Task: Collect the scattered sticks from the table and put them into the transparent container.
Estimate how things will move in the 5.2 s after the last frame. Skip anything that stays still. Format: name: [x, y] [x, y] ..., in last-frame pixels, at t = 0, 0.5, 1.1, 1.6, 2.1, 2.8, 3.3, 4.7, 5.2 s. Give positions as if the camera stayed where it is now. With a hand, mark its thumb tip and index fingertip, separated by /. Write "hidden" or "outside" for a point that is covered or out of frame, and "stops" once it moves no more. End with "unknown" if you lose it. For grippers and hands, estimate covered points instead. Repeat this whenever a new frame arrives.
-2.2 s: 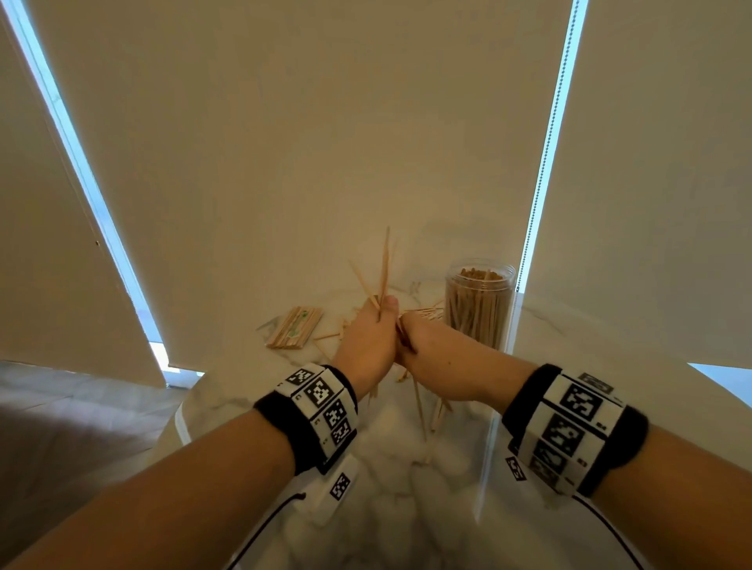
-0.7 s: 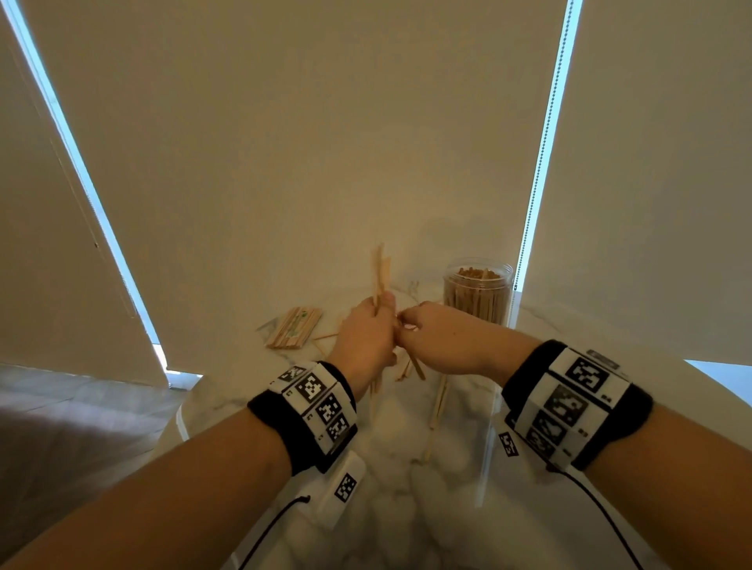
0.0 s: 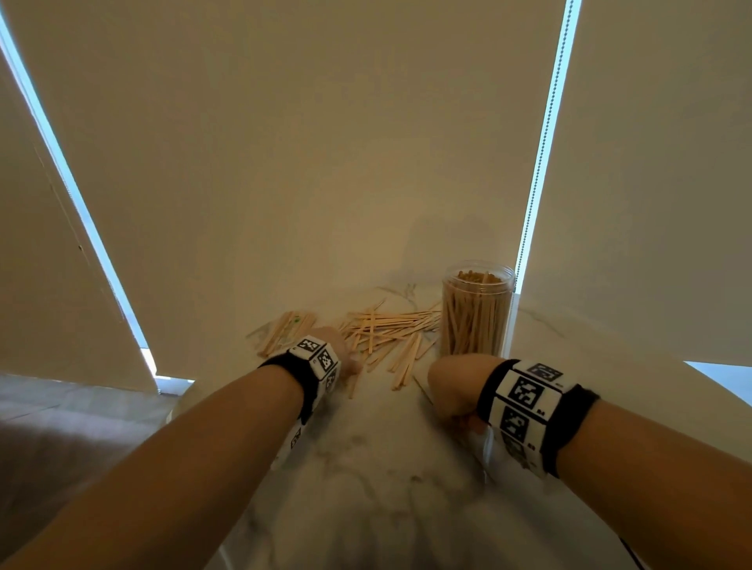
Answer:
first bundle of wooden sticks: [353, 369] [358, 367] [365, 363] [421, 268] [421, 277] [432, 284] [438, 287] [437, 288] [508, 254]
left hand: [360, 360]/[335, 366] [353, 403]/[341, 399] [384, 358]/[391, 360] [428, 245]/[445, 268] [433, 266]/[465, 276] [406, 244]/[435, 264] [456, 255]/[430, 281] [407, 251]/[422, 279] [449, 291]/[431, 279]
right hand: [439, 402]/[447, 397] [457, 431]/[462, 423] [470, 372]/[468, 365] [430, 273]/[428, 277] [426, 296]/[441, 276] [429, 302]/[446, 307] [435, 305]/[445, 281] [415, 277]/[460, 304] [511, 237]/[529, 270]

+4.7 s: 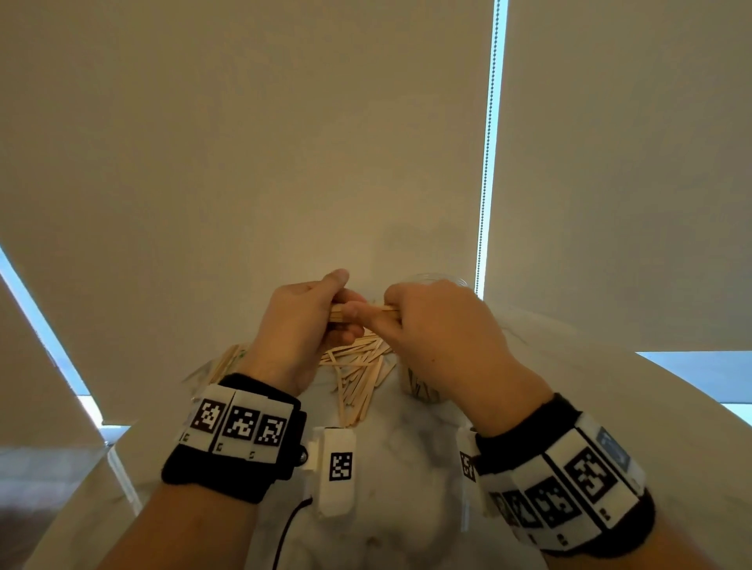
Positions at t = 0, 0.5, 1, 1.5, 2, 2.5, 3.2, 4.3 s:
first bundle of wooden sticks: [378, 313] [453, 268] [427, 295] [427, 304] [424, 308] hidden hidden hidden
second bundle of wooden sticks: [358, 354] [358, 354] [358, 354] [358, 354] [358, 354] [291, 350] [310, 359] [328, 469]
left hand: [344, 273]/[364, 303] [396, 313]/[378, 300] [453, 327]/[398, 274] [463, 328]/[405, 271] [462, 328]/[406, 275] [323, 331]/[312, 341] [332, 372]/[338, 360] [359, 500]/[306, 486]
right hand: [347, 305]/[404, 329] [454, 248]/[477, 283] [412, 288]/[427, 273] [417, 284]/[426, 291] [401, 276]/[417, 290] [340, 347]/[348, 362] [329, 397]/[333, 386] [388, 501]/[407, 484]

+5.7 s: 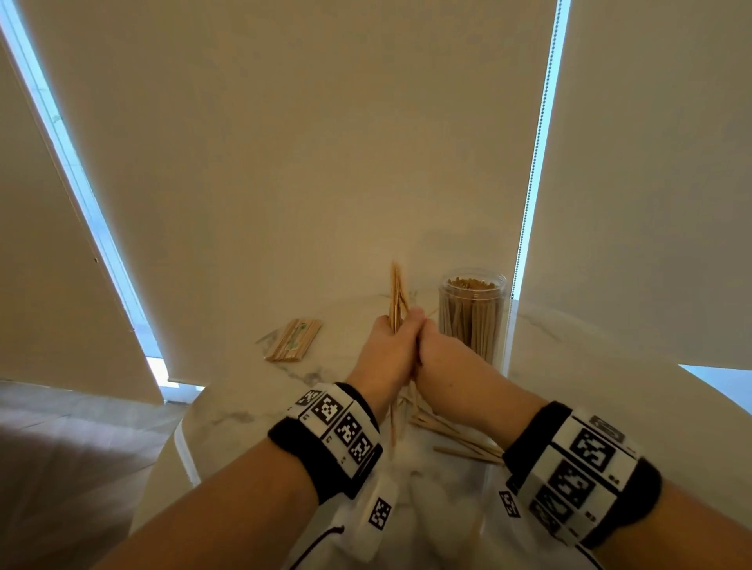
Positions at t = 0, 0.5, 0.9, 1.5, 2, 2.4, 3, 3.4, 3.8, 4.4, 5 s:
second bundle of wooden sticks: [397, 323] [383, 285] [394, 281] [470, 268] [429, 286] [398, 273] [437, 277] [469, 288] [420, 284] [470, 298] [448, 306]
left hand: [417, 300]/[415, 322] [376, 260]/[390, 266] [385, 251]/[397, 268] [468, 276]/[467, 305] [426, 258]/[457, 280] [390, 239]/[403, 260] [453, 281]/[448, 309] [479, 306]/[454, 324] [436, 270]/[432, 303] [497, 310]/[485, 326] [464, 317]/[449, 270]
right hand: [412, 357]/[404, 336] [394, 299]/[409, 294] [411, 340]/[411, 352] [490, 225]/[482, 236] [435, 276]/[440, 273] [412, 356]/[426, 351] [460, 264]/[459, 277] [513, 216]/[492, 222] [565, 197]/[543, 202] [477, 229]/[464, 234] [453, 282]/[471, 314]

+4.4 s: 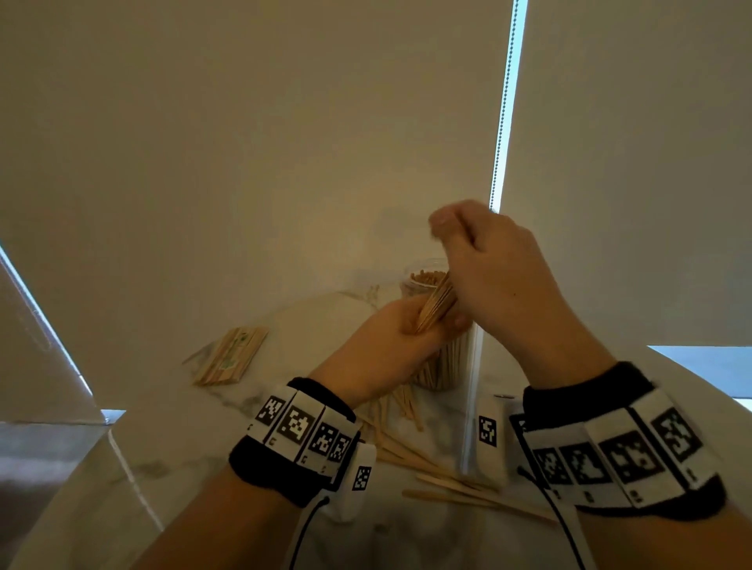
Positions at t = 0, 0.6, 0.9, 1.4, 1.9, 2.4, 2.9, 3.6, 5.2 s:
second bundle of wooden sticks: [437, 303] [410, 311] [399, 287] [398, 297] [404, 289] [401, 284] [491, 248] [435, 288] [434, 296]
left hand: [471, 313]/[457, 335] [431, 323]/[410, 263] [336, 220]/[382, 247] [392, 260]/[395, 291] [367, 226]/[373, 284] [380, 242]/[384, 293] [458, 303]/[399, 261] [474, 313]/[420, 264] [391, 335]/[386, 332]
right hand: [443, 209]/[426, 217] [415, 278]/[439, 317] [445, 242]/[453, 295] [410, 249]/[420, 289] [431, 244]/[447, 300] [412, 240]/[434, 284] [516, 202]/[533, 242] [412, 270]/[432, 274] [427, 266]/[440, 285]

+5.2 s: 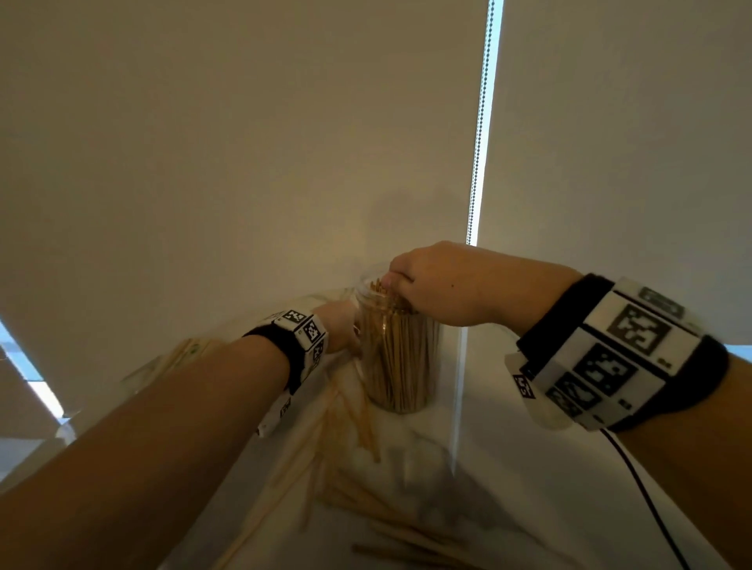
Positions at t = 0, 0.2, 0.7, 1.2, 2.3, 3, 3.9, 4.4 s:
third bundle of wooden sticks: [370, 499] [370, 499] [370, 499] [335, 533] outside [378, 512] [148, 507] outside
left hand: [359, 344]/[356, 341] [345, 364]/[351, 357] [325, 423]/[337, 412] [310, 482]/[300, 466] outside/[241, 544] [276, 436]/[276, 471] [217, 456]/[210, 496] outside
right hand: [387, 271]/[405, 292] [384, 274]/[397, 284] [348, 262]/[364, 267] [358, 440]/[371, 448] outside/[409, 560] [379, 490]/[399, 502] outside outside

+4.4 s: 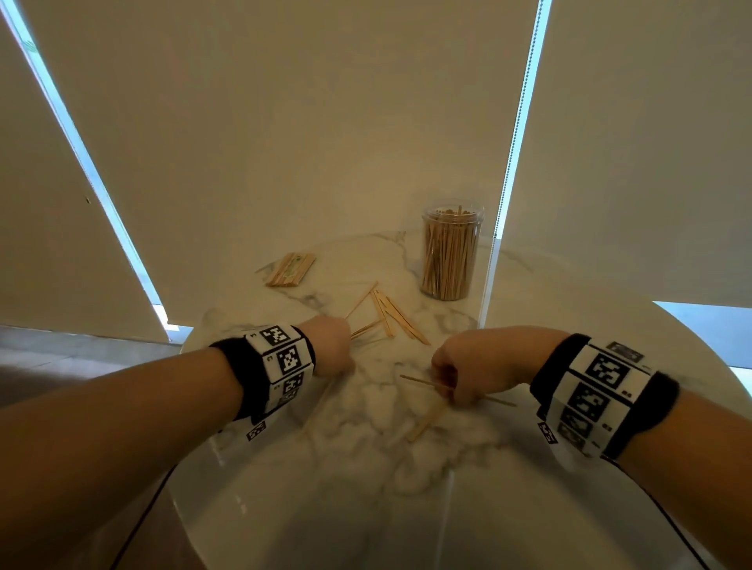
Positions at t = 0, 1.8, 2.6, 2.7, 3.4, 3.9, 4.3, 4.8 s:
third bundle of wooden sticks: [350, 337] [347, 273] [360, 282] [365, 269] [390, 211] [365, 186] [350, 183] [305, 166]
left hand: [349, 357]/[331, 360] [353, 276]/[361, 282] [371, 254]/[374, 270] [381, 232]/[380, 258] [390, 179]/[402, 201] [357, 149]/[368, 173] [345, 140]/[356, 163] [298, 123]/[311, 150]
right hand: [457, 403]/[446, 397] [416, 333]/[427, 329] [431, 319]/[444, 336] [435, 294]/[440, 315] [399, 217]/[399, 219] [397, 254]/[392, 258] [382, 232]/[377, 241] [390, 338]/[398, 332]

